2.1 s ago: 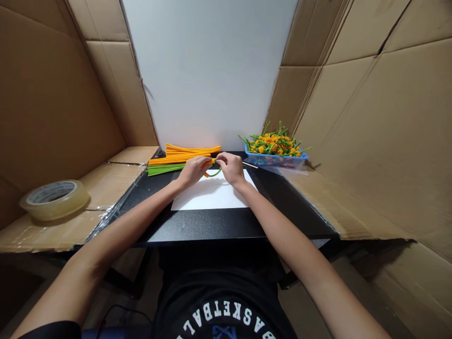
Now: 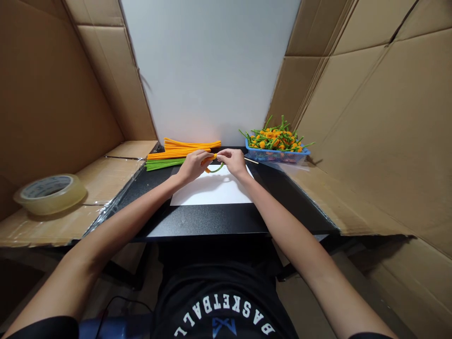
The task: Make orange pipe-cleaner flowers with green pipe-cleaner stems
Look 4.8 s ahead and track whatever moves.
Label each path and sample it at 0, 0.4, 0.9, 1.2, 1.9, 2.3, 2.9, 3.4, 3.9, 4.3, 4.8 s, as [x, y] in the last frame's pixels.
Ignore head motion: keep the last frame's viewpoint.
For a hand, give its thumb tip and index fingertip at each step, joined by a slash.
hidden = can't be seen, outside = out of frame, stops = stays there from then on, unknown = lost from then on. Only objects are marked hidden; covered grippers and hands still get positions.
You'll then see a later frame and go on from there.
left hand: [211, 159]/[214, 158] [211, 157]/[213, 156] [211, 160]/[212, 156] [212, 157]/[211, 158] [210, 153]/[208, 160] [201, 151]/[199, 158] [205, 155]/[205, 159] [213, 157]/[210, 162] [210, 161]/[210, 167] [203, 162]/[202, 168] [201, 162]/[199, 167]
right hand: [216, 156]/[215, 156] [218, 155]/[215, 156] [218, 154]/[216, 155] [216, 156]/[215, 156] [225, 149]/[227, 149] [225, 152]/[227, 151] [231, 152]/[233, 151] [223, 150]/[224, 150] [224, 150]/[227, 152] [233, 149]/[235, 151] [236, 148]/[237, 150]

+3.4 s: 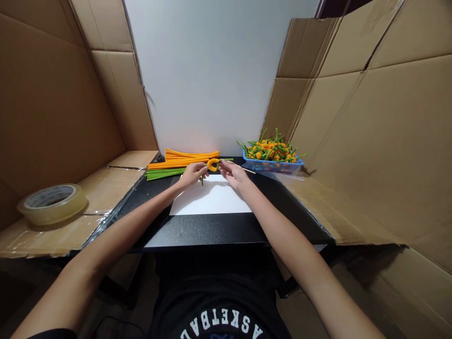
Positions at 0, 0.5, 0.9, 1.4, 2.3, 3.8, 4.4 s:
left hand: [212, 168]/[209, 172] [209, 171]/[209, 177] [202, 172]/[202, 178] [201, 172]/[199, 177] [217, 172]/[217, 173] [208, 172]/[208, 175] [210, 174]/[212, 175]
right hand: [221, 161]/[223, 161] [223, 161]/[225, 162] [231, 160]/[233, 162] [233, 159]/[235, 160] [228, 163]/[226, 164] [216, 165]/[214, 167] [210, 168]/[214, 167]

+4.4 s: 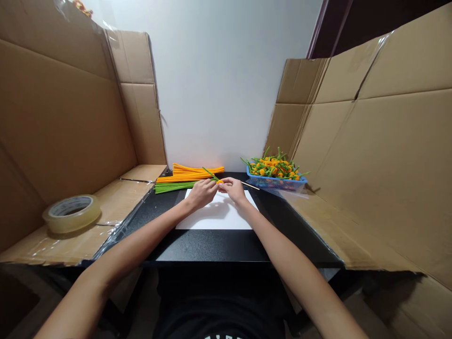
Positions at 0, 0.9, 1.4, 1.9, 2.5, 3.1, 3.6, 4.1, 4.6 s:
orange pipe-cleaner flower with green stem: [220, 182] [217, 182] [219, 184] [220, 184] [218, 183] [221, 187] [223, 188] [224, 193] [224, 193]
left hand: [216, 189]/[217, 190] [212, 183]/[213, 184] [215, 183]/[217, 182] [212, 184]/[215, 187] [217, 184]/[216, 186] [214, 185]/[219, 187] [216, 188]/[218, 188] [220, 197]/[222, 195] [219, 197]/[220, 198]
right hand: [216, 183]/[219, 182] [219, 185]/[217, 184] [218, 185]/[219, 185] [219, 183]/[221, 184] [217, 180]/[221, 182] [219, 181]/[221, 182] [220, 183]/[222, 183] [218, 184]/[226, 192] [220, 182]/[230, 192]

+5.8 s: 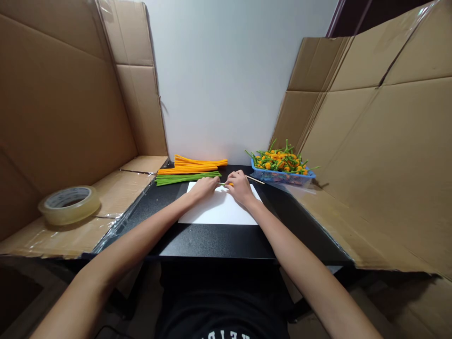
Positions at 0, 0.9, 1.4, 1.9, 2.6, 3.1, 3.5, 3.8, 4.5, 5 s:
orange pipe-cleaner flower with green stem: [229, 184] [230, 185] [223, 182] [221, 179] [222, 179] [220, 179] [219, 180] [220, 180] stops
left hand: [218, 185]/[217, 184] [221, 184]/[222, 185] [227, 183]/[223, 181] [224, 183]/[218, 179] [224, 182]/[219, 180] [225, 183]/[221, 178] [223, 184]/[217, 178] [224, 183]/[218, 178] [224, 177]/[217, 182] [222, 179]/[218, 181]
right hand: [225, 185]/[224, 187] [229, 186]/[229, 188] [219, 179]/[222, 182] [220, 177]/[222, 179] [222, 177]/[219, 173] [223, 177]/[222, 176] [221, 179]/[219, 178] [222, 180]/[220, 179] stops

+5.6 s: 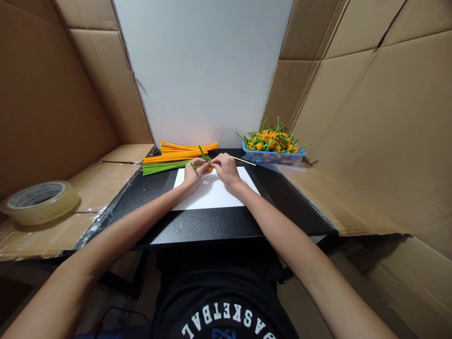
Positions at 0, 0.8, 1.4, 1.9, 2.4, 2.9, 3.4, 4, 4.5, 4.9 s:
left hand: [214, 163]/[207, 165] [211, 163]/[204, 165] [206, 162]/[205, 163] [210, 163]/[206, 161] [205, 167]/[210, 164] [205, 161]/[204, 160] [208, 159]/[207, 159] [210, 158]/[204, 157] [211, 164]/[206, 158] [213, 169]/[209, 162]

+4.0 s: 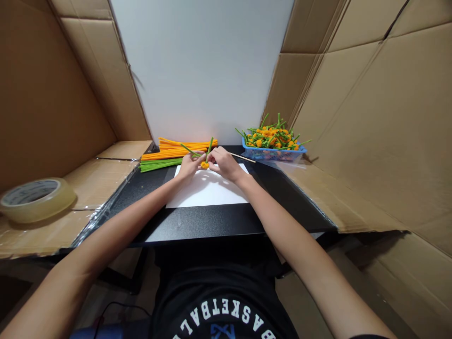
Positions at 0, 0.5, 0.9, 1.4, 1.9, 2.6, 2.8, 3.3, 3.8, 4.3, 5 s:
left hand: [209, 155]/[203, 154] [210, 161]/[205, 155] [212, 166]/[208, 158] [212, 167]/[209, 161] [210, 162]/[206, 164] [210, 162]/[206, 159] [212, 163]/[206, 159] [208, 163]/[205, 157] [210, 162]/[206, 157] [211, 159]/[206, 159] [214, 162]/[207, 159]
right hand: [210, 162]/[208, 164] [211, 157]/[210, 157] [209, 161]/[211, 162] [209, 164]/[210, 163] [210, 160]/[214, 157] [210, 159]/[215, 157] [211, 159]/[216, 157] [209, 161]/[207, 159] [210, 161]/[208, 161] stops

